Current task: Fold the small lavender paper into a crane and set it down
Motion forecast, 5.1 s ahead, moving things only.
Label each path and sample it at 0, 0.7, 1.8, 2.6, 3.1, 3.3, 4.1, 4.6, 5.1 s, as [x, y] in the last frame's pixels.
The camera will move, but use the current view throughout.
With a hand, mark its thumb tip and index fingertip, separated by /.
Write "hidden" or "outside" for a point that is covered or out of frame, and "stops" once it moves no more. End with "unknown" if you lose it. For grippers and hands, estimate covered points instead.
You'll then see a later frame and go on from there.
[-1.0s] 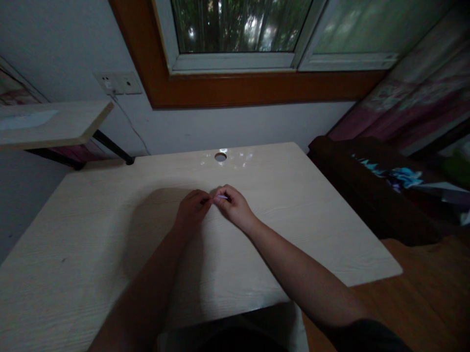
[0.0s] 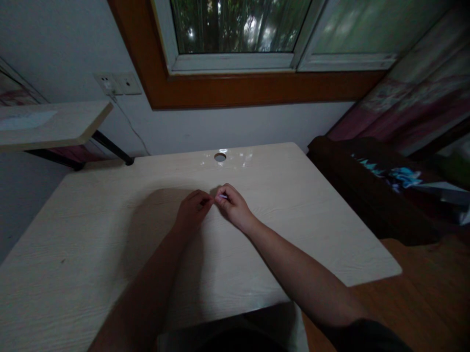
small lavender origami paper: [220, 197] [220, 195] [215, 196] [212, 198] [211, 195] [212, 195] [214, 192] stops
left hand: [212, 201]/[212, 202] [211, 200]/[211, 201] [210, 197]/[209, 197] [208, 200]/[209, 202] [208, 196]/[203, 191] [209, 196]/[202, 197] [209, 197]/[209, 198] stops
right hand: [217, 198]/[218, 200] [219, 193]/[220, 196] [214, 197]/[214, 197] [212, 200]/[213, 201] [215, 197]/[216, 196] [217, 197]/[217, 196] [219, 199]/[212, 198] [216, 197]/[219, 184] [216, 198]/[219, 188]

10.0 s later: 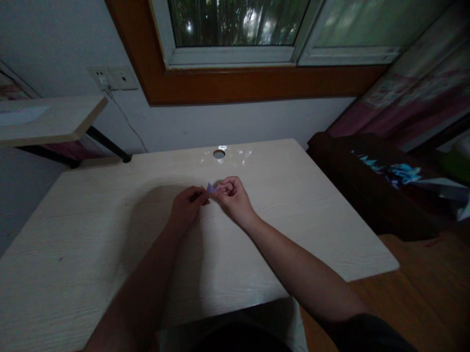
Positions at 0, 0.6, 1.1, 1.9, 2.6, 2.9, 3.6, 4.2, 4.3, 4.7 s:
right hand: [214, 193]/[224, 184] [215, 192]/[223, 180] [213, 195]/[215, 189] [213, 197]/[211, 193] [219, 188]/[218, 190] [214, 194]/[211, 192] [217, 190]/[217, 192] [221, 187]/[220, 188] [219, 188]/[218, 189] [213, 195]/[214, 186]

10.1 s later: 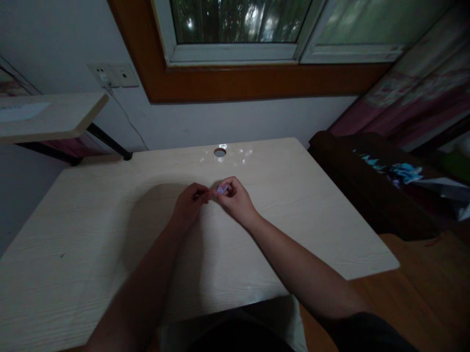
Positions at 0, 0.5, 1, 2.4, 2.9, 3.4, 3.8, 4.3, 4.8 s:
small lavender origami paper: [221, 190] [220, 190] [221, 189] [215, 188] stops
left hand: [209, 194]/[208, 194] [207, 194]/[208, 195] [207, 191]/[209, 191] [205, 191]/[205, 193] [207, 191]/[206, 193] [209, 194]/[205, 188] [209, 193]/[203, 184] [210, 194]/[207, 188] [209, 195]/[208, 193]

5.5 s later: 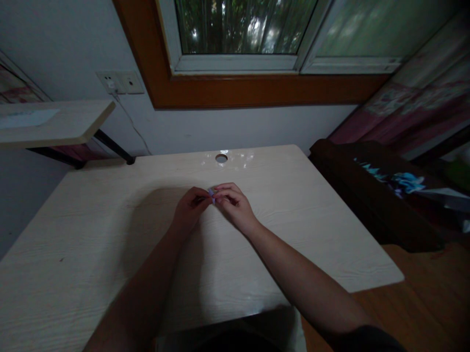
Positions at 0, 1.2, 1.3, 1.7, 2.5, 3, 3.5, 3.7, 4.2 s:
right hand: [218, 199]/[214, 198] [216, 199]/[224, 186] [216, 199]/[224, 187] [216, 198]/[221, 189] stops

